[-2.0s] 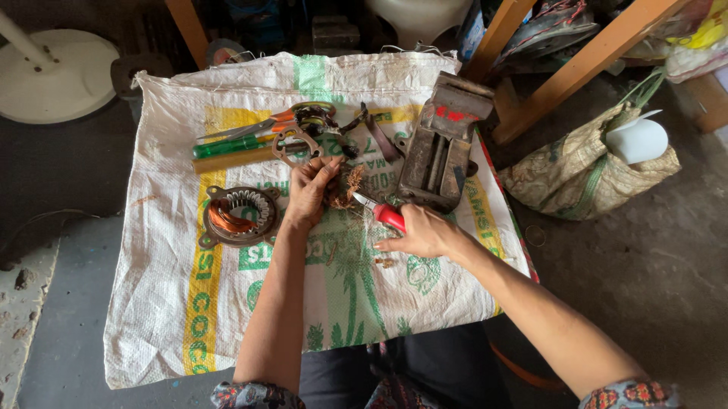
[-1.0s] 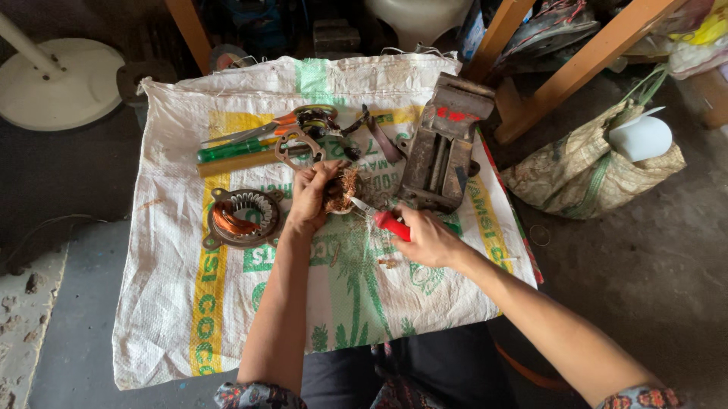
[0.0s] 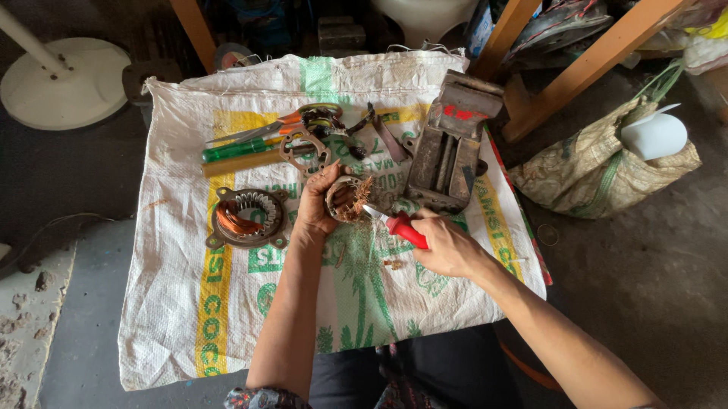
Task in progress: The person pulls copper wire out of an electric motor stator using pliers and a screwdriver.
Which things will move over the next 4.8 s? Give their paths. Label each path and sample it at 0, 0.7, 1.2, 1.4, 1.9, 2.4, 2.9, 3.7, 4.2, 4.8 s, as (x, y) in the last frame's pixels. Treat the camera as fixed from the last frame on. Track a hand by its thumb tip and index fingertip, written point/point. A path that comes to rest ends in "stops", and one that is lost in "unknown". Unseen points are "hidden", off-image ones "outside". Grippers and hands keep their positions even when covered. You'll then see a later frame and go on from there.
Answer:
red-handled pliers: (402, 227) (397, 226) (397, 219) (398, 221) (400, 223) (402, 219) (395, 219) (391, 221) stops
left hand: (333, 168)/(346, 173) (335, 165)/(345, 171) (341, 157)/(354, 162) (338, 159)/(352, 163) (341, 161)/(354, 167) (331, 158)/(347, 164) (335, 156)/(346, 157) (337, 156)/(349, 162) stops
right hand: (422, 252)/(421, 244) (421, 252)/(420, 247) (419, 244)/(416, 234) (418, 243)/(415, 232) (422, 248)/(419, 234) (426, 240)/(422, 226) (414, 236)/(414, 222) (408, 242)/(402, 230) (401, 245)/(395, 237) (404, 234)/(410, 232)

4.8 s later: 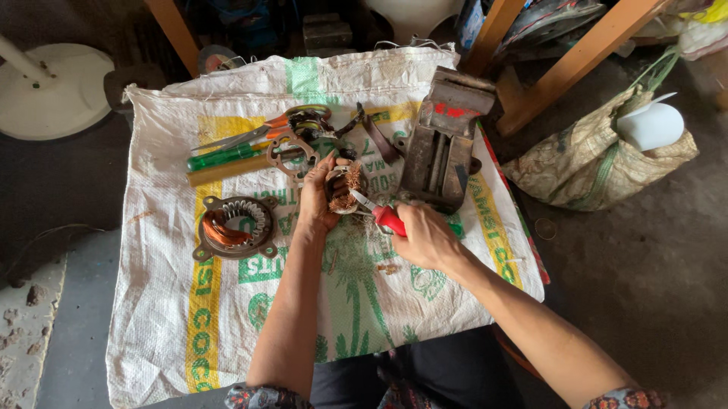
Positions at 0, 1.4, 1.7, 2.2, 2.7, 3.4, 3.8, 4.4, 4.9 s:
small motor stator with frayed copper windings: (344, 189) (351, 197) (344, 193) (340, 191) (344, 190) (342, 192) (343, 191) (360, 198) (347, 189)
red-handled pliers: (386, 217) (391, 223) (390, 217) (387, 219) (385, 217) (385, 216) (384, 219) (406, 219) (393, 210)
left hand: (329, 157)/(343, 163) (341, 178)/(351, 171) (332, 174)/(343, 167) (330, 173)/(342, 165) (333, 171)/(345, 166) (330, 171)/(343, 166) (338, 172)/(345, 164) (357, 177)/(364, 176) (335, 174)/(349, 163)
right hand: (401, 234)/(406, 232) (387, 255)/(408, 249) (409, 245)/(406, 214) (414, 239)/(409, 228) (405, 245)/(406, 241) (373, 251)/(398, 230) (374, 252)/(405, 239) (403, 246)/(419, 234) (410, 241)/(404, 223)

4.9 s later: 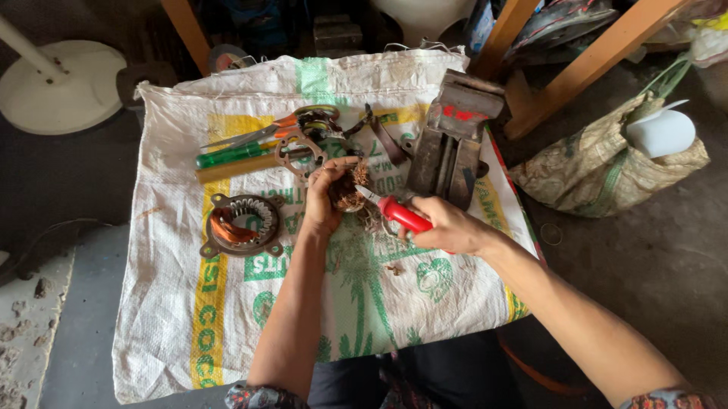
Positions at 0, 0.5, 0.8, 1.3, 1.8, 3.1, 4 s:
left hand: (338, 174)/(352, 163) (328, 168)/(342, 161) (327, 165)/(340, 160) (330, 167)/(341, 162) (325, 169)/(345, 157) (332, 168)/(348, 162) (325, 163)/(341, 155)
right hand: (412, 241)/(406, 223) (416, 234)/(410, 221) (407, 241)/(406, 234) (403, 233)/(405, 212) (365, 242)/(385, 220) (387, 246)/(403, 235) (398, 249)/(372, 227)

